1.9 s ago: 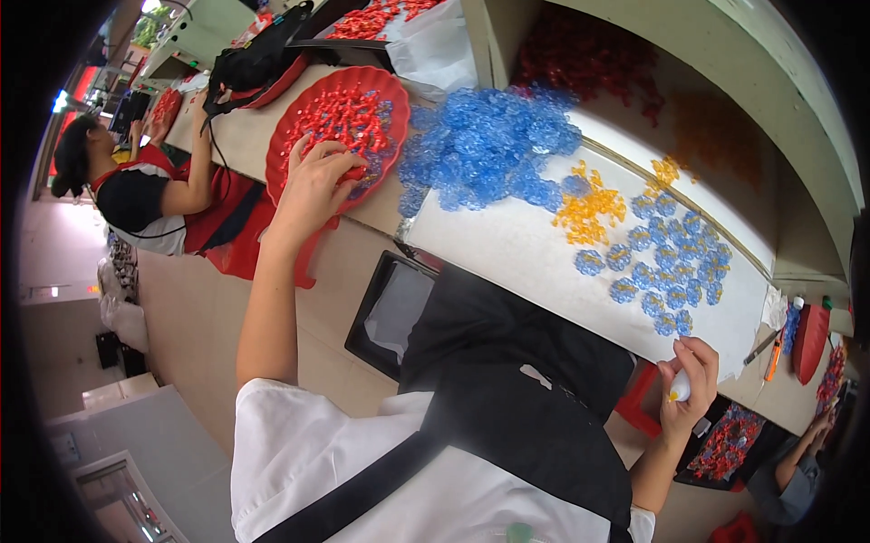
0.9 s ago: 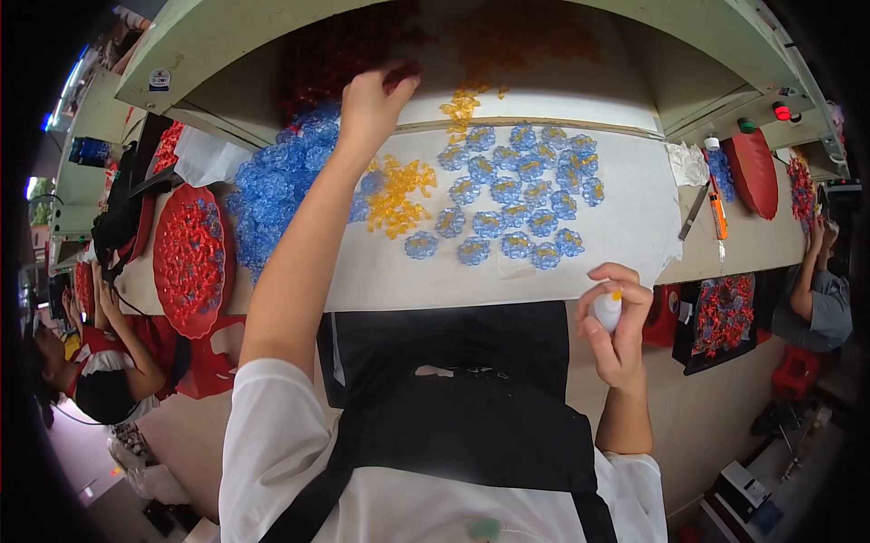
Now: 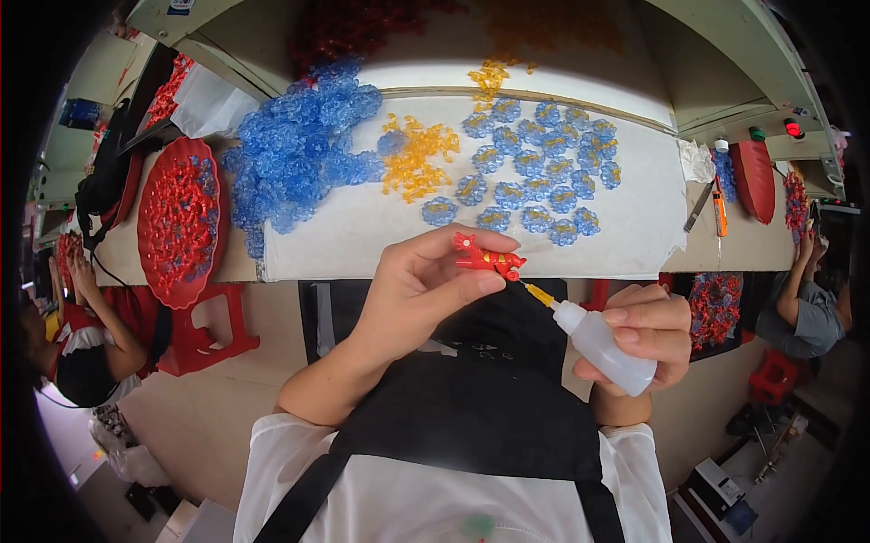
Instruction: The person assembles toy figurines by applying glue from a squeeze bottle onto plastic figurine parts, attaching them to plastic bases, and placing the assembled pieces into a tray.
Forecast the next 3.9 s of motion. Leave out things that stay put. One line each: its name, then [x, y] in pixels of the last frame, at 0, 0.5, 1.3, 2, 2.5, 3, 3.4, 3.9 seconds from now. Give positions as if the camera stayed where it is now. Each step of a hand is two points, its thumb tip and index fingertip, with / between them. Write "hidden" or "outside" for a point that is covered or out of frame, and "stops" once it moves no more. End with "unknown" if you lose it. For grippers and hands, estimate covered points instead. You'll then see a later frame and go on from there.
white glue squeeze bottle with yellow nozzle: [606, 349] [596, 346] [603, 334] [625, 222] [623, 310] [611, 323] [611, 328] [610, 337]
red plastic figurine: [492, 261] [495, 263] [498, 254] [466, 246] [509, 261] [526, 290] [526, 292] [528, 298]
blue plastic base with yellow insert: [610, 174] [610, 174] [610, 174] [612, 200] [608, 287] [558, 313] [555, 316] [554, 325]
left hand: [497, 284]/[504, 244] [498, 286]/[510, 250] [484, 253]/[506, 236] [451, 241]/[475, 226] [498, 255]/[518, 247] [526, 293]/[543, 282] [529, 298]/[545, 286] [534, 299]/[546, 294]
right hand: [559, 380]/[619, 335] [549, 375]/[606, 334] [566, 351]/[619, 321] [623, 227]/[616, 201] [607, 294]/[610, 275] [564, 316]/[568, 294] [565, 314]/[563, 295] [572, 323]/[559, 307]

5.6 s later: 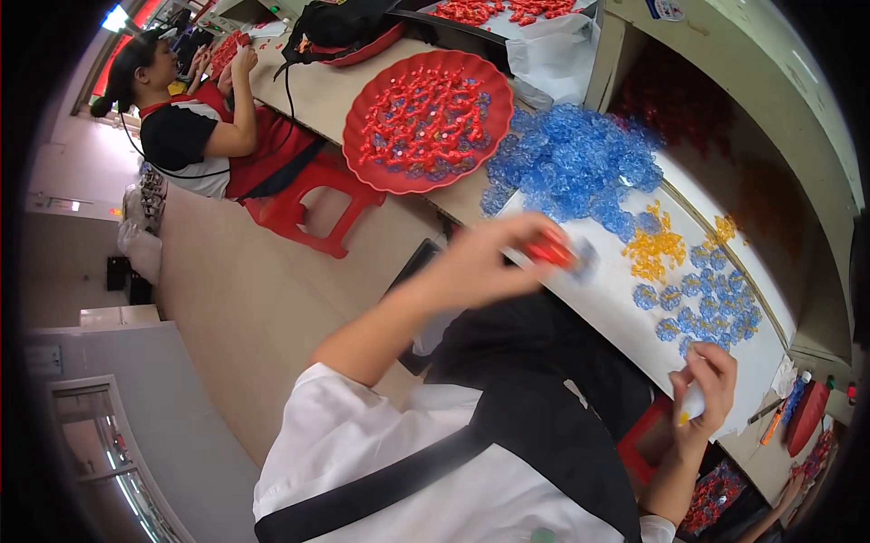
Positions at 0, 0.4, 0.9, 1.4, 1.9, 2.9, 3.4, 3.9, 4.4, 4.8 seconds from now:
white glue squeeze bottle with yellow nozzle: [693, 402] [699, 401] [698, 402] [697, 413] [704, 447] [712, 427] [708, 406] [703, 452] [690, 446] [701, 450]
red plastic figurine: [549, 251] [392, 169] [389, 165] hidden hidden hidden hidden hidden hidden hidden
red plastic figurine: hidden hidden hidden hidden hidden [694, 161] [666, 332] [670, 354] stops
blue plastic base with yellow insert: [582, 261] [403, 181] [401, 174] hidden hidden hidden hidden hidden hidden hidden
left hand: [548, 274]/[557, 247] [388, 178]/[396, 162] [384, 172]/[396, 157] [484, 171]/[501, 143] [703, 174]/[709, 171] [701, 147]/[707, 136] [660, 326]/[678, 318] [662, 361]/[674, 348] [666, 365]/[676, 348] [667, 354]/[674, 343]
right hand: [672, 370]/[688, 353] [682, 379]/[696, 362] [681, 381]/[695, 365] [681, 393]/[701, 377] [692, 424]/[713, 412] [698, 421]/[732, 401] [692, 414]/[717, 392] [670, 464]/[716, 445] [655, 448]/[704, 442] [666, 456]/[713, 445]

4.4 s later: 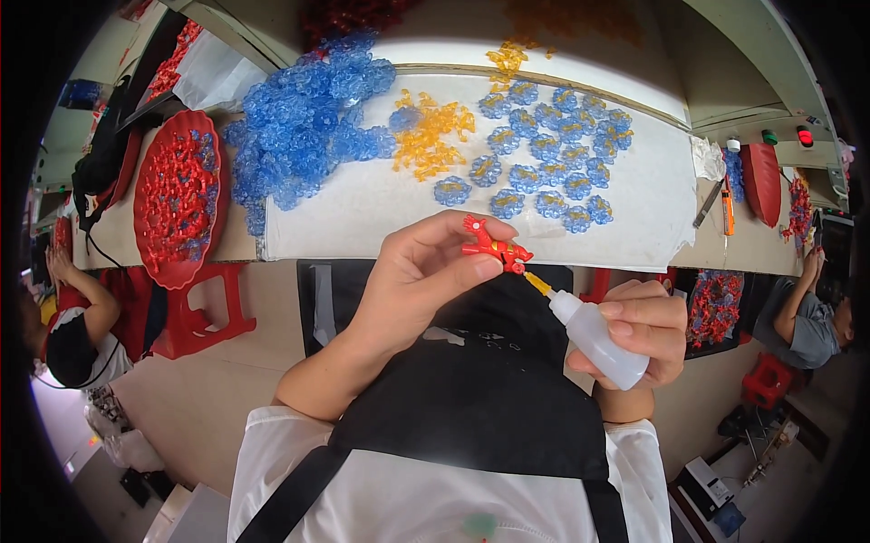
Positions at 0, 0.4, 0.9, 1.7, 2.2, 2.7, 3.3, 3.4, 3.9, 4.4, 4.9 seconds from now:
white glue squeeze bottle with yellow nozzle: [600, 339] [619, 339] [607, 329] [636, 152] [663, 241] [641, 293] [630, 300] [629, 303] [625, 308] [631, 316] [632, 318]
red plastic figurine: [500, 250] [499, 248] [508, 248] [501, 231] [506, 239] [526, 267] [536, 283] [535, 284] [536, 289] [545, 286] [545, 277]
blue plastic base with yellow insert: [623, 138] [623, 138] [623, 138] [622, 137] [621, 229] [579, 297] [569, 309] [567, 310] [563, 316] [573, 320] [573, 315]
left hand: [494, 263]/[502, 232] [488, 249]/[500, 226] [492, 244]/[509, 231] [476, 220]/[501, 209] [486, 230]/[506, 221] [513, 261]/[530, 251] [530, 275]/[540, 271] [530, 278]/[540, 275] [535, 280]/[543, 278] [555, 295]/[560, 283] [560, 312]/[563, 281]
right hand: [553, 362]/[614, 328] [571, 369]/[633, 326] [566, 346]/[625, 312] [626, 153]/[629, 132] [622, 231]/[640, 211] [584, 302]/[587, 276] [574, 313]/[575, 292] [570, 314]/[571, 291] [570, 324]/[565, 299] [578, 324]/[574, 304] [582, 315]/[576, 296]

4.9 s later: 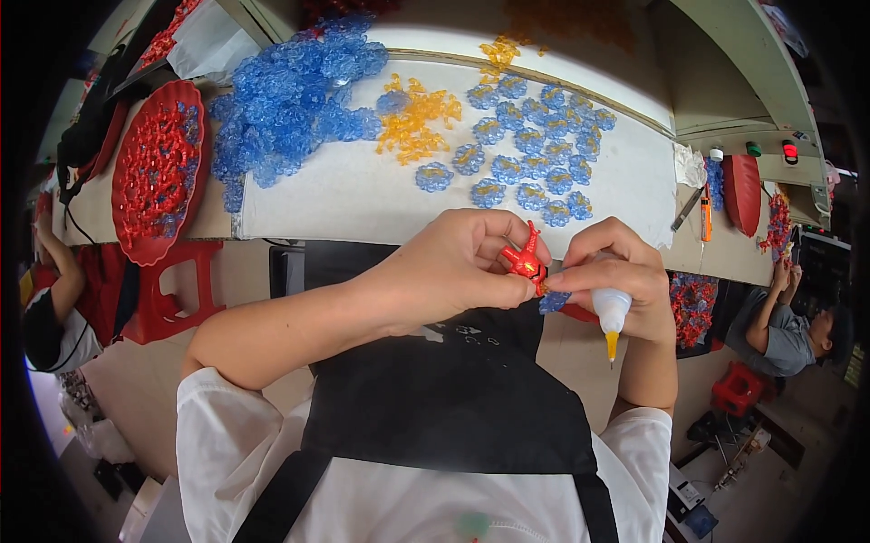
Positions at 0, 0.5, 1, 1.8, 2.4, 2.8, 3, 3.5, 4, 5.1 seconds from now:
white glue squeeze bottle with yellow nozzle: [612, 307] [603, 298] [588, 289] [610, 260] [595, 271] [619, 295] [621, 296] [607, 261] [622, 329] [615, 327]
red plastic figurine: [525, 262] [517, 254] [445, 228] [147, 226] hidden hidden hidden hidden hidden hidden
red plastic figurine: hidden hidden hidden hidden hidden hidden hidden [467, 157] [490, 222] [494, 231]
blue plastic base with yellow insert: [553, 300] [536, 295] [458, 263] [168, 224] hidden hidden hidden hidden hidden hidden
left hand: [539, 297]/[542, 267] [528, 289]/[538, 264] [452, 259]/[461, 225] [152, 237]/[148, 220] [154, 223]/[149, 187] outside outside [458, 153]/[469, 130] [483, 237]/[491, 207] [479, 226]/[496, 212]
right hand: [560, 303]/[556, 282] [557, 293]/[546, 271] [535, 269]/[538, 248] [569, 249]/[575, 227] [554, 259]/[559, 234] [580, 284]/[590, 261] [584, 287]/[610, 252] [572, 280]/[611, 235] [577, 373]/[639, 311] [566, 368]/[634, 315]

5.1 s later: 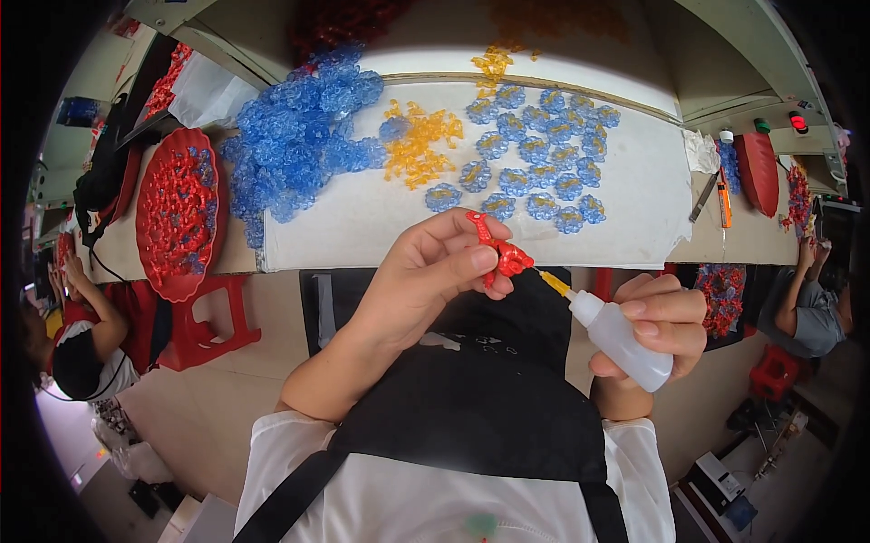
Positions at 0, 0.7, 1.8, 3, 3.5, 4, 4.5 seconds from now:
white glue squeeze bottle with yellow nozzle: [623, 341] [653, 313] [650, 165] [624, 308] [623, 317] [616, 322] [612, 335]
red plastic figurine: [502, 252] [496, 240] [477, 236] [521, 270] [524, 275] [530, 276] [534, 283]
blue plastic base with yellow insert: [608, 117] [608, 117] [627, 147] [555, 301] [556, 307] [556, 309] [554, 321]
left hand: [486, 250]/[503, 233] [474, 231]/[497, 221] [456, 226]/[475, 218] [512, 266]/[527, 258] [523, 269]/[532, 266] [535, 268]/[537, 264] [541, 279]/[543, 277]
right hand: [576, 383]/[641, 328] [611, 326]/[674, 296] [625, 160]/[630, 141] [561, 302]/[569, 280] [568, 306]/[563, 284] [573, 312]/[566, 285] [578, 318]/[569, 299]

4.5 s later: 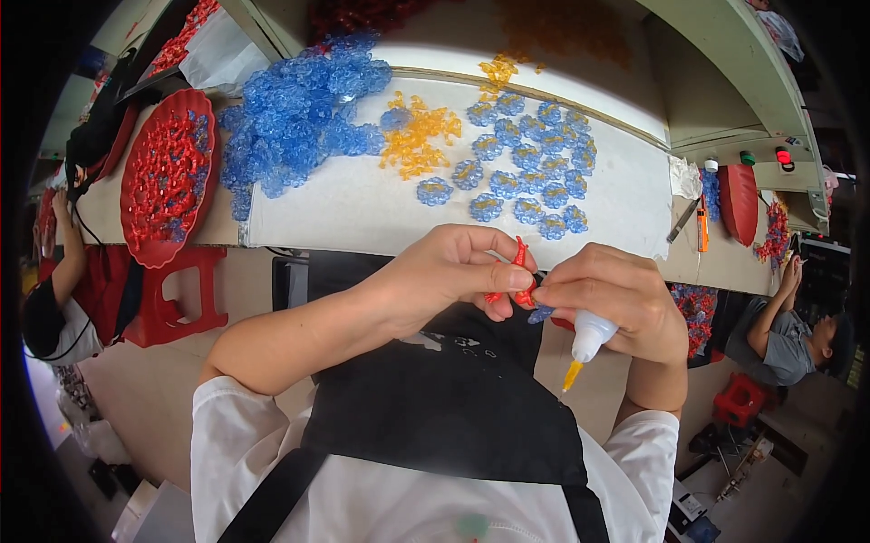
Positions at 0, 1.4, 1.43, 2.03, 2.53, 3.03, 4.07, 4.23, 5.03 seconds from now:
white glue squeeze bottle with yellow nozzle: [593, 333] [618, 264] [619, 262] [604, 281] [590, 270] [598, 284] [589, 287] [599, 296] [605, 264]
red plastic figurine: [519, 278] [172, 138] [143, 144] [132, 147] [149, 243] [169, 234] hidden hidden hidden
blue plastic base with yellow insert: [540, 312] [211, 119] [177, 119] [151, 141] [169, 249] [185, 241] hidden hidden hidden
left hand: [527, 274]/[528, 274] [193, 153]/[189, 134] [156, 146]/[151, 132] [135, 151]/[131, 138] [149, 256]/[150, 235] [168, 250]/[171, 230] [300, 129]/[313, 97] [428, 21]/[443, 7] [453, 150]/[460, 125]
right hand: [560, 315]/[554, 294] [585, 240]/[584, 212] [592, 242]/[590, 212] [576, 264]/[574, 238] [555, 256]/[557, 233] [568, 270]/[570, 246] [555, 275]/[563, 250] [568, 282]/[578, 258] [580, 279]/[612, 231]

